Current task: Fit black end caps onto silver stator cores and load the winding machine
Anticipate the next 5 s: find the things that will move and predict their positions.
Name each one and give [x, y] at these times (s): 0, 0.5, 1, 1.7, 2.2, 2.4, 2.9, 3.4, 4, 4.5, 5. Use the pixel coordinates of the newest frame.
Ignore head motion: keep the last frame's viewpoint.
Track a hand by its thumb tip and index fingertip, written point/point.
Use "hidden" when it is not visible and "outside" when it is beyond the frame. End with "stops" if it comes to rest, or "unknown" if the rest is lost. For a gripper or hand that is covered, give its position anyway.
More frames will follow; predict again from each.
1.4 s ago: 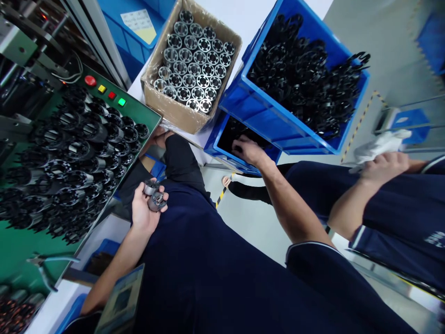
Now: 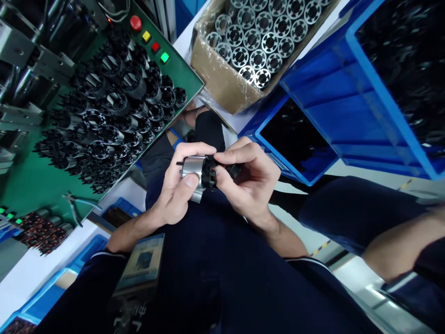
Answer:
silver stator core: [193, 172] [196, 172] [194, 177] [192, 183] [192, 186] [190, 186] [192, 187] [197, 185] [186, 181] [197, 170] [201, 168]
black plastic end cap: [209, 173] [210, 174] [199, 168] [205, 186] [205, 189] [203, 189] [203, 189] [210, 189] [199, 181] [205, 168] [209, 164]
black plastic end cap: [235, 171] [236, 174] [236, 170] [239, 179] [240, 186] [235, 188] [234, 191] [240, 187] [241, 187] [237, 177] [234, 169]
right hand: [213, 167]/[213, 164] [209, 170]/[214, 168] [200, 176]/[199, 159] [205, 189]/[202, 175] [208, 191]/[207, 184] [206, 186]/[203, 180] [207, 186]/[205, 183] [209, 188]/[206, 182] [203, 193]/[200, 176] [206, 186]/[202, 171] [206, 176]/[206, 173]

